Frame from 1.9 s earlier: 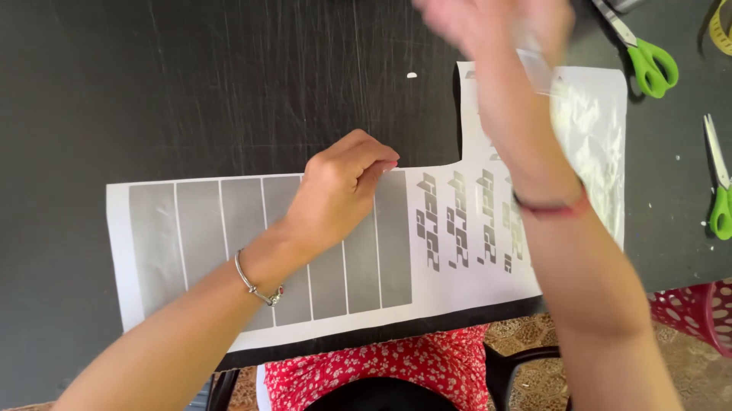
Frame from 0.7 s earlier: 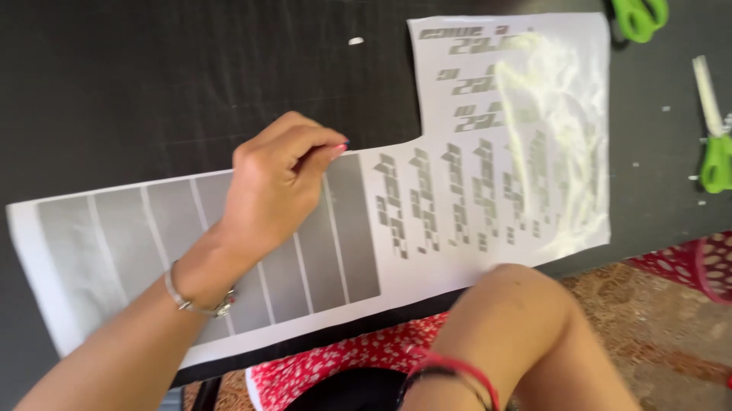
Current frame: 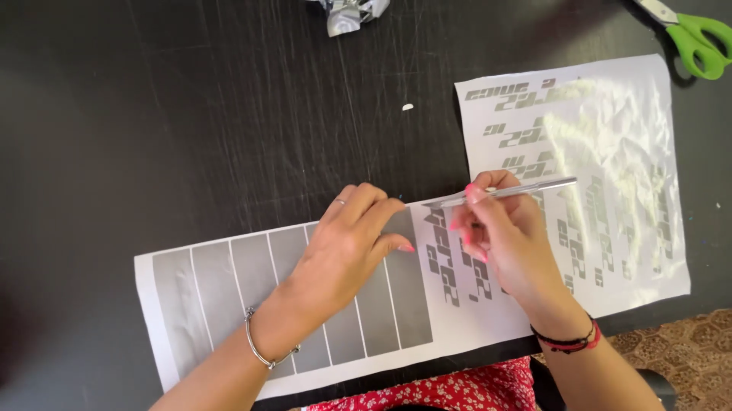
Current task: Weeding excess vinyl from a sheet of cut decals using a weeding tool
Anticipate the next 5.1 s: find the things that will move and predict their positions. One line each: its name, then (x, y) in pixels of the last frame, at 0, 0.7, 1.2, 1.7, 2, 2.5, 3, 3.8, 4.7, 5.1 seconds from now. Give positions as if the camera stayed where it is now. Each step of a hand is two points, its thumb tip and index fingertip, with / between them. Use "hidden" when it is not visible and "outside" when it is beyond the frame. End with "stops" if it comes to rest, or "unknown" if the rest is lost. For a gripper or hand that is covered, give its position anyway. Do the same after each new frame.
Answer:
silver craft knife: (501, 193) (488, 202) (481, 203) (490, 201) (488, 201) (488, 205) (480, 208) (472, 216) stops
strip of excess silver vinyl: (408, 280) (408, 280) (408, 280) (414, 279) (412, 279) (413, 287) (417, 290) (417, 296) stops
left hand: (409, 239)/(400, 210) (380, 217)/(403, 201) (380, 216)/(404, 203) (380, 216)/(396, 226) (347, 245)/(385, 248) (373, 244)/(389, 258) (395, 266)/(390, 274) (404, 270)/(375, 273) (403, 283)/(389, 284) (403, 293)/(371, 292)
right hand: (466, 190)/(465, 203) (452, 202)/(436, 222) (448, 202)/(434, 222) (454, 200)/(449, 219) (451, 199)/(448, 217) (455, 207)/(450, 226) (441, 214)/(440, 226) (436, 231)/(443, 242) (435, 231)/(442, 242) (446, 224)/(446, 243)

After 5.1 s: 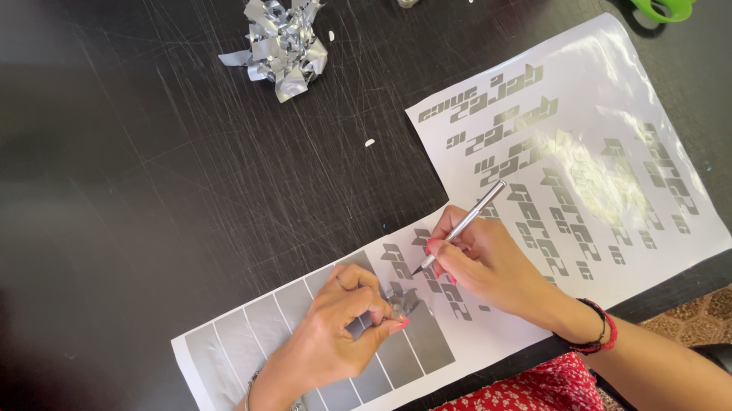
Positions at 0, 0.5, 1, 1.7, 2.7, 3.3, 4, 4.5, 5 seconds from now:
silver craft knife: (459, 228) (467, 224) (529, 362) (478, 370) (458, 362) (452, 353) (448, 359) (451, 357) (460, 263)
left hand: (403, 322)/(369, 328) (394, 311)/(402, 313) (375, 298)/(387, 312) (406, 332)/(400, 339) (397, 305)/(401, 309) (388, 299)/(399, 306) (425, 342)/(418, 337) (383, 324)/(390, 337) (400, 325)/(401, 332)
right hand: (432, 243)/(437, 261) (440, 241)/(438, 254) (477, 338)/(472, 322) (446, 341)/(449, 342) (440, 337)/(444, 340) (435, 334)/(438, 331) (431, 332)/(438, 334) (435, 335)/(440, 337) (416, 287)/(434, 272)

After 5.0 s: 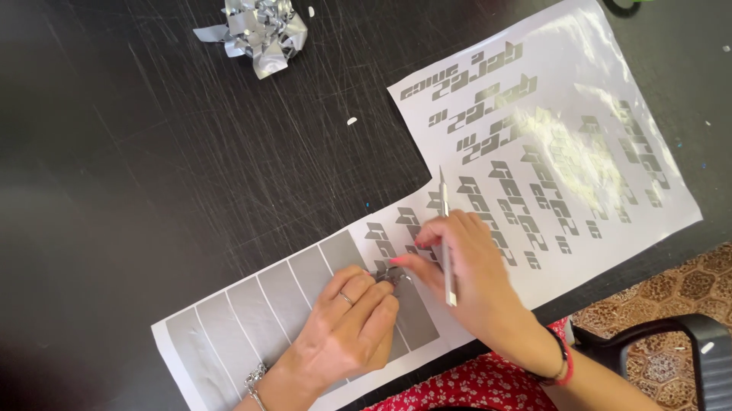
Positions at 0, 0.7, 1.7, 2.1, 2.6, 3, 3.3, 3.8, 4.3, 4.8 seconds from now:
silver craft knife: (446, 237) (438, 227) (437, 228) (475, 234) (493, 341) stops
strip of excess silver vinyl: (407, 300) (398, 300) (404, 314) (408, 319) (408, 317) (410, 317) (409, 316) (408, 314) (402, 314) (407, 323)
left hand: (387, 298)/(389, 304) (385, 317)/(381, 324) (391, 306)/(367, 333) (400, 304)/(392, 305) (386, 290)/(397, 299) (389, 290)/(397, 299) (394, 292)/(399, 296) (393, 303)/(390, 309) (386, 303)/(377, 317) (413, 305)/(390, 309)
right hand: (404, 263)/(421, 247) (394, 255)/(420, 241) (396, 253)/(418, 239) (461, 259)/(440, 232) (459, 327)/(466, 325) (455, 325)/(472, 330) (455, 324)/(472, 329) (458, 323)/(474, 329) (455, 326)/(475, 333) (457, 325)/(478, 333)

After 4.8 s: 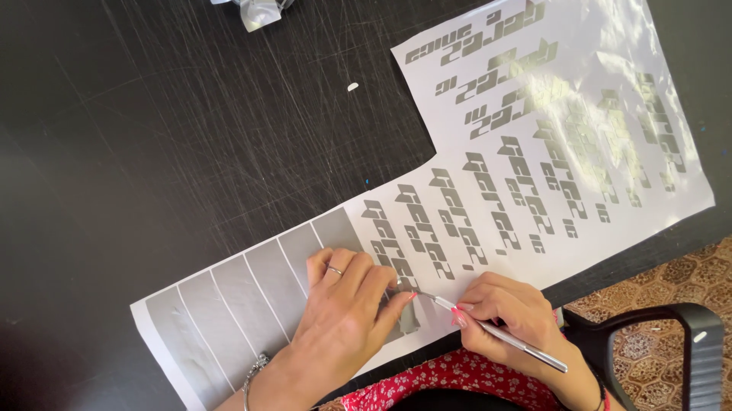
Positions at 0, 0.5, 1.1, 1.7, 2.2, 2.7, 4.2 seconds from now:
silver craft knife: (492, 330) (492, 329) (489, 328) (489, 324) (480, 308) (496, 295) (486, 304)
left hand: (411, 290)/(387, 293) (392, 296)/(383, 302) (416, 309)/(387, 320) (415, 330)/(383, 352) (419, 320)/(393, 343) (405, 326)/(402, 326) (411, 348)/(377, 364)
right hand: (456, 311)/(477, 320) (456, 311)/(477, 319) (445, 310)/(455, 315) (447, 305)/(462, 311) (445, 297)/(439, 284) (450, 297)/(439, 290) (444, 303)/(447, 311)

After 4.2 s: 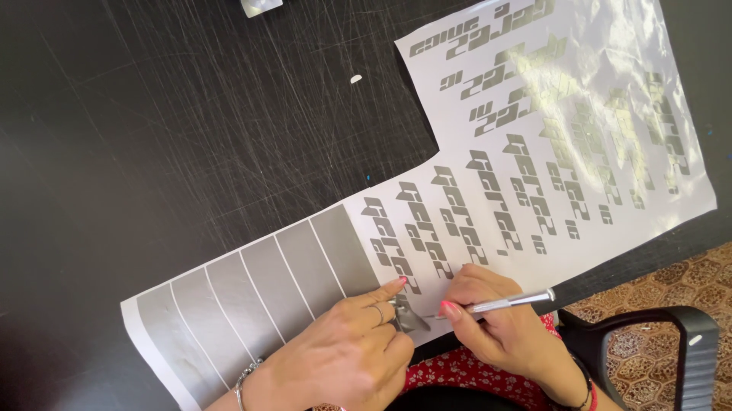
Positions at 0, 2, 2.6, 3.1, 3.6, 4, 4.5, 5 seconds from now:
silver craft knife: (489, 306) (491, 287) (516, 285) outside outside (471, 254) (512, 210) (479, 116)
white decal sheet with silver lettering: (432, 223) (432, 223) (432, 223) (432, 223) (432, 223) (449, 229) (488, 189) (485, 189)
crumpled ball of silver vinyl scraps: (261, 6) (261, 6) outside outside outside outside outside outside
strip of excess silver vinyl: (408, 316) hidden outside hidden hidden hidden hidden hidden
left hand: (413, 350)/(379, 366) outside outside outside (232, 42)/outside (246, 43)/outside (419, 253)/(407, 189) (438, 245)/(400, 195)
right hand: (447, 305)/(449, 312) (454, 294)/(451, 310) (488, 279)/(472, 287) outside outside (422, 287)/(449, 192) (465, 245)/(489, 155) (435, 123)/(429, 144)

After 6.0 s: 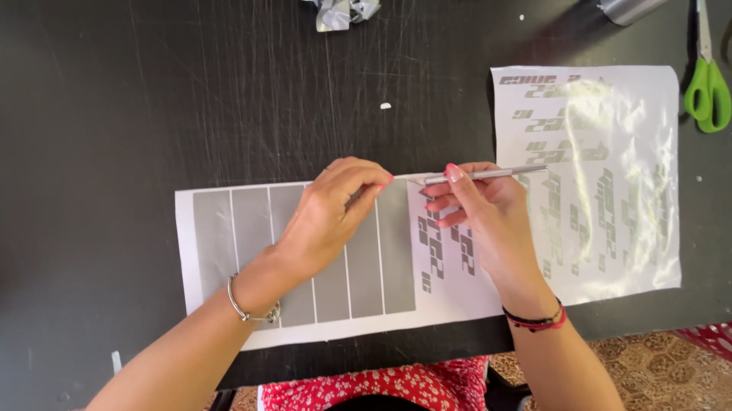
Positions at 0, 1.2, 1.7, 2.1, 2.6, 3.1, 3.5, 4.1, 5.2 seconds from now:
silver craft knife: (480, 175) (482, 178) (478, 177) (480, 181) (474, 182) (481, 181) (469, 188) (467, 189) (478, 181)
strip of excess silver vinyl: (396, 247) (400, 253) (403, 255) (400, 258) (400, 260) (400, 266) stops
left hand: (379, 187)/(386, 187) (385, 195)/(395, 190) (387, 206)/(399, 205) (366, 199)/(391, 209) (390, 215)/(390, 221) (383, 211)/(372, 225) (397, 213)/(380, 217) (395, 213)/(383, 215) (389, 244)/(363, 263)
right hand: (451, 165)/(450, 175) (450, 174)/(447, 185) (445, 173)/(436, 193) (444, 176)/(430, 212) (439, 179)/(431, 202) (448, 183)/(450, 199) (434, 187)/(435, 212) (435, 185)/(439, 208) (452, 182)/(454, 202)

